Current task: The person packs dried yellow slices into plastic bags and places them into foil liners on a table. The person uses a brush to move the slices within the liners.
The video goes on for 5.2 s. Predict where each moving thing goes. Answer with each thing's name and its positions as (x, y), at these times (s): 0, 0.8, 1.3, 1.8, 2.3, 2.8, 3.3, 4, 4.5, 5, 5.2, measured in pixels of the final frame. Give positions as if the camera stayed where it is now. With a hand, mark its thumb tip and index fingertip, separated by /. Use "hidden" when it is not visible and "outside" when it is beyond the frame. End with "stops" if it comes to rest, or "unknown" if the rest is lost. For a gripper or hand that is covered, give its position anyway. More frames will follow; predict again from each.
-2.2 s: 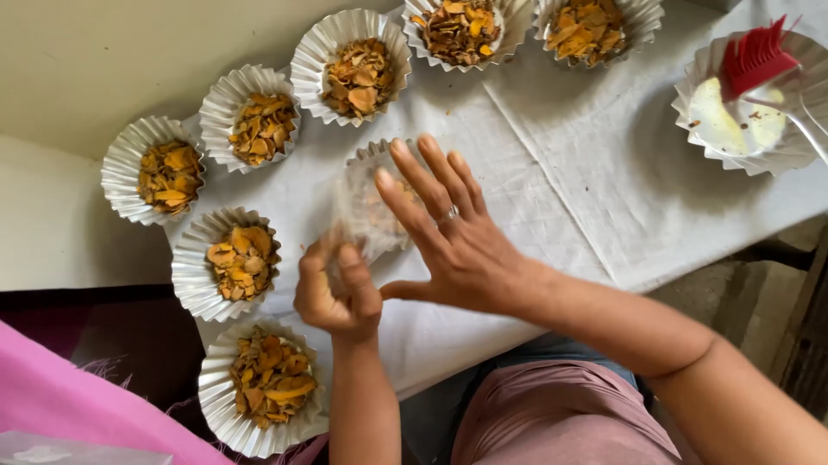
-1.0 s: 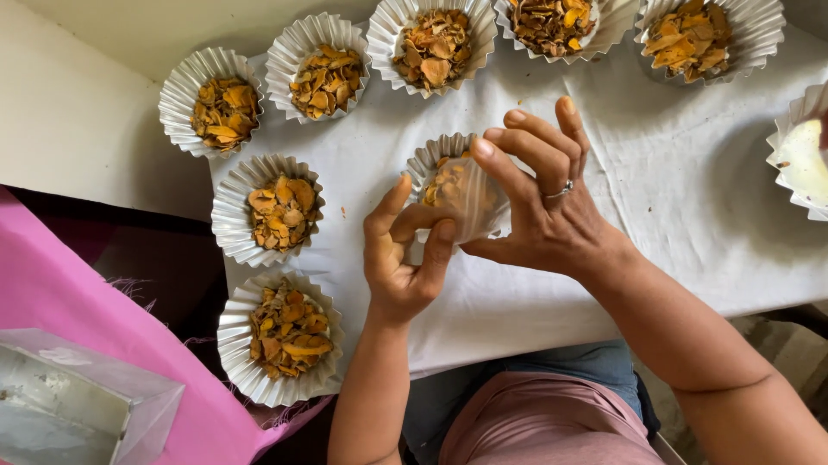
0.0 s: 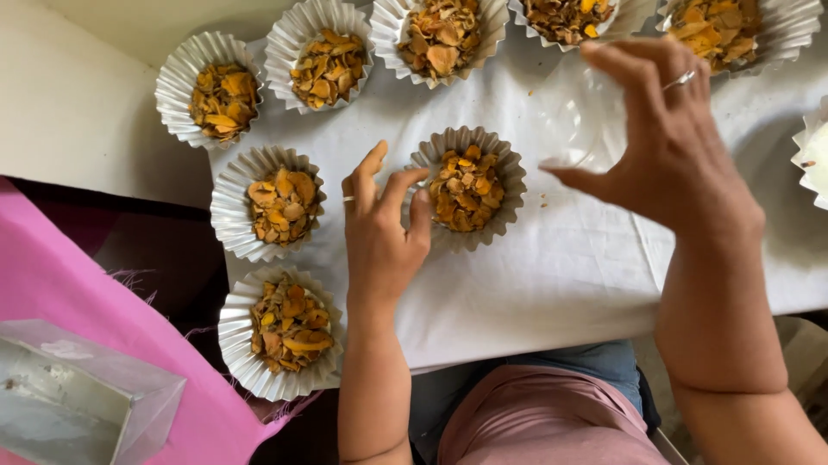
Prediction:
clear plastic zip bag: (580, 119) (581, 103) (551, 127) (564, 112) (554, 119) (554, 119) (555, 115) (551, 115) (559, 116) (558, 116) (549, 125)
bunch of dried yellow slices: (466, 190) (466, 190) (498, 132) (494, 127) (486, 91) (502, 82) (512, 83) (518, 77) (485, 54) (494, 68) (489, 58)
left hand: (420, 194)/(426, 176) (442, 177)/(451, 134) (482, 182)/(494, 131) (459, 163)/(481, 140) (479, 147)/(490, 114) (513, 138)/(511, 103) (492, 152)/(509, 70) (513, 118)/(512, 97) (522, 121)/(536, 92) (499, 119)/(496, 81) (527, 127)/(527, 106)
right hand: (541, 172)/(590, 51) (548, 164)/(570, 48) (525, 197)/(550, 66) (526, 171)/(573, 47) (515, 169)/(553, 69) (519, 170)/(552, 72) (515, 161)/(558, 59) (514, 163)/(577, 62) (523, 154)/(581, 60) (518, 167)/(602, 52) (516, 173)/(595, 67)

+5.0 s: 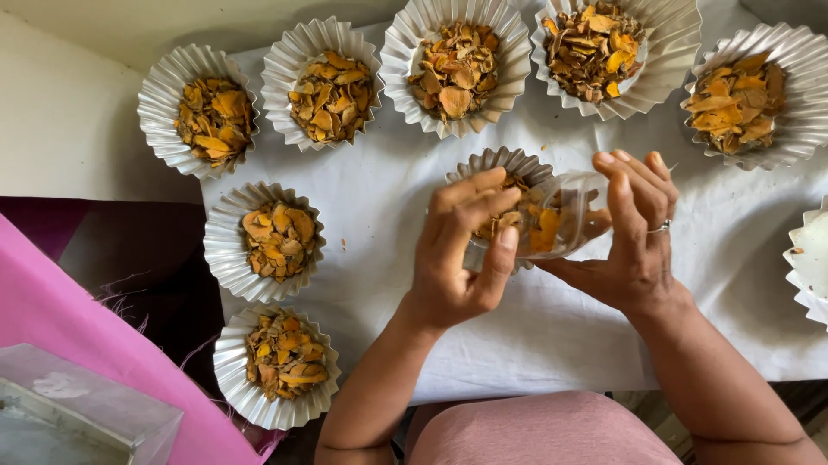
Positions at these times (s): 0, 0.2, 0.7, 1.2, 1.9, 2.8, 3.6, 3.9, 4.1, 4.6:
clear plastic zip bag: (564, 217) (555, 233) (606, 205) (588, 195) (569, 203) (586, 207) (613, 200) (624, 184) (624, 187) (608, 191)
bunch of dried yellow slices: (510, 213) (506, 199) (506, 199) (519, 201) (492, 216) (548, 216) (620, 209) (630, 194) (630, 195) (613, 199)
left hand: (507, 231)/(509, 195) (534, 238)/(535, 204) (502, 209)/(492, 179) (513, 225)/(508, 173) (518, 235)/(506, 191) (550, 258)/(530, 202) (540, 256)/(534, 209) (510, 218)/(533, 198) (478, 217)/(495, 219) (505, 214)/(490, 210)
right hand: (518, 246)/(617, 181) (516, 255)/(609, 208) (544, 249)/(644, 153) (537, 235)/(624, 148) (519, 246)/(599, 172) (533, 243)/(627, 163) (547, 241)/(670, 151) (555, 223)/(705, 145) (553, 232)/(698, 146) (542, 233)/(666, 149)

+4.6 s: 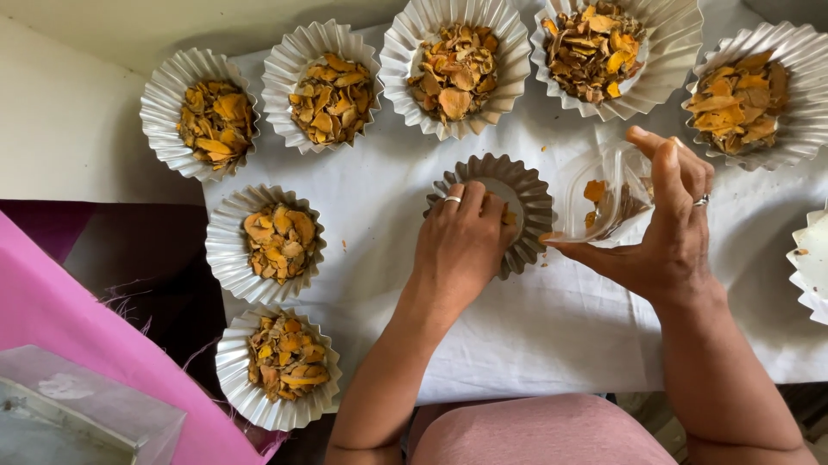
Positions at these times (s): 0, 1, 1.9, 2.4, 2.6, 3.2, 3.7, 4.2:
clear plastic zip bag: (608, 194) (563, 208) (563, 216) (573, 213) (575, 213) (595, 201) stops
bunch of dried yellow slices: (611, 203) (582, 220) (555, 228) (566, 224) (573, 222) (589, 210) stops
left hand: (506, 216)/(490, 212) (499, 218)/(495, 212) (537, 248)/(543, 216) (533, 250)/(539, 220) (551, 281)/(542, 222) (489, 225)/(522, 197) (464, 251)/(498, 206) (488, 245)/(509, 208)
right hand: (542, 236)/(665, 152) (526, 250)/(600, 166) (526, 257)/(600, 178) (527, 254)/(616, 179) (532, 250)/(626, 178) (537, 243)/(661, 160) stops

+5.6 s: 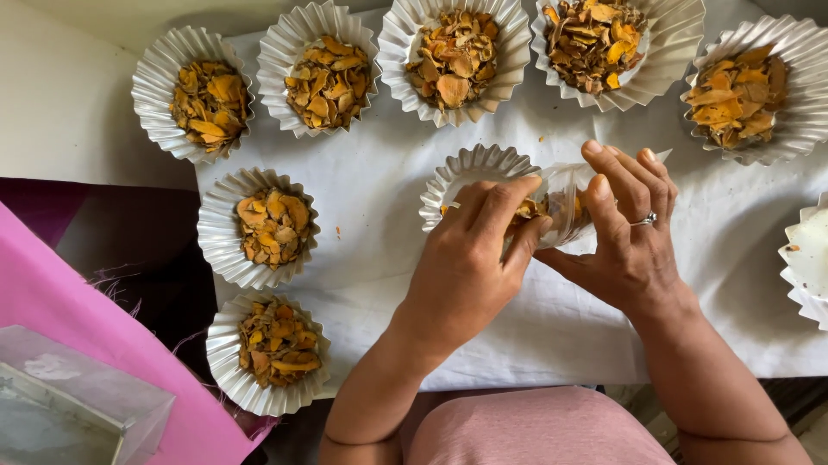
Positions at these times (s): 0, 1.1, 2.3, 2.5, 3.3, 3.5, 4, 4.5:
clear plastic zip bag: (564, 204) (568, 208) (596, 189) (589, 188) (579, 192) (576, 193) (577, 198) (571, 204)
bunch of dried yellow slices: (556, 211) (564, 215) (590, 198) (582, 197) (576, 201) (574, 202) (574, 207) (563, 215)
left hand: (537, 219)/(533, 182) (589, 285)/(551, 197) (454, 223)/(470, 220) (455, 231)/(471, 208) (460, 242)/(486, 215) (470, 232)/(492, 210) (485, 210)/(488, 207) (514, 226)/(557, 186)
right hand: (532, 215)/(585, 181) (524, 233)/(629, 190) (532, 228)/(664, 154) (528, 230)/(652, 153) (523, 236)/(631, 159) (525, 235)/(629, 162) (521, 242)/(628, 162) (530, 221)/(621, 172)

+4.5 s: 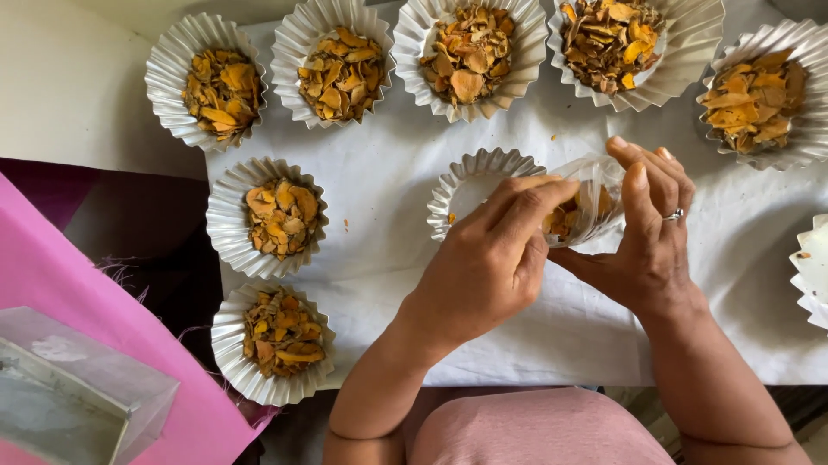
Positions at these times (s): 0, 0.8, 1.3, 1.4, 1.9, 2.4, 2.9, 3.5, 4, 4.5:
clear plastic zip bag: (585, 203) (598, 189) (598, 187) (598, 186) (594, 192) (593, 194) (584, 202) stops
bunch of dried yellow slices: (576, 214) (586, 198) (587, 196) (586, 196) (582, 201) (583, 203) (576, 211) stops
left hand: (528, 223)/(573, 183) (472, 240)/(501, 208) (469, 230)/(495, 193) (468, 224)/(494, 206) (478, 225)/(503, 201) (514, 213)/(510, 210) (475, 196)/(478, 173) (459, 229)/(472, 211) (472, 204)/(479, 198) (458, 224)/(481, 223)
right hand: (541, 220)/(638, 171) (535, 229)/(661, 154) (538, 228)/(660, 149) (539, 227)/(660, 150) (536, 232)/(655, 155) (537, 236)/(659, 157) (529, 244)/(643, 169) (529, 245)/(644, 165) (530, 243)/(647, 162) (529, 247)/(639, 159)

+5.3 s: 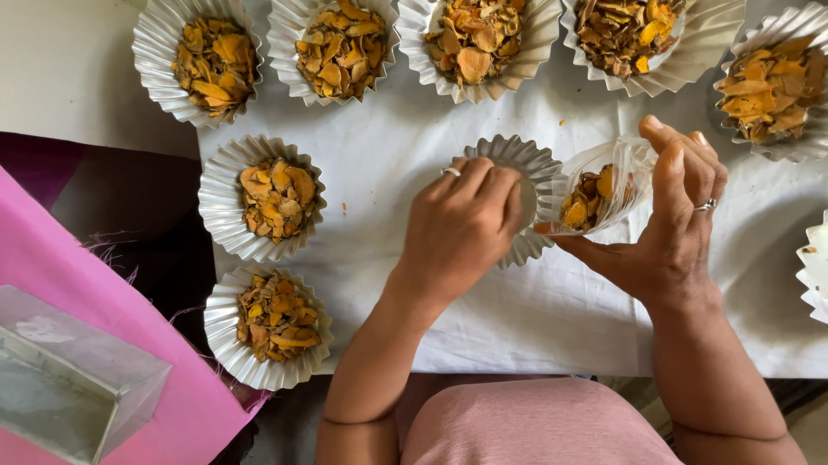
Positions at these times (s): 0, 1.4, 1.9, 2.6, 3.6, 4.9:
clear plastic zip bag: (602, 189) (599, 189) (599, 197) (602, 217) (571, 253) (565, 278)
bunch of dried yellow slices: (591, 198) (590, 199) (592, 202) (602, 223) (570, 267) (559, 287)
left hand: (511, 181)/(512, 183) (468, 198)/(486, 209) (587, 214)/(557, 213) (566, 268)/(581, 224) (541, 273)/(539, 256) (552, 250)/(530, 247)
right hand: (539, 232)/(671, 149) (538, 231)/(666, 154) (554, 209)/(659, 173) (554, 264)/(658, 169) (604, 232)/(555, 211) (570, 251)/(584, 253)

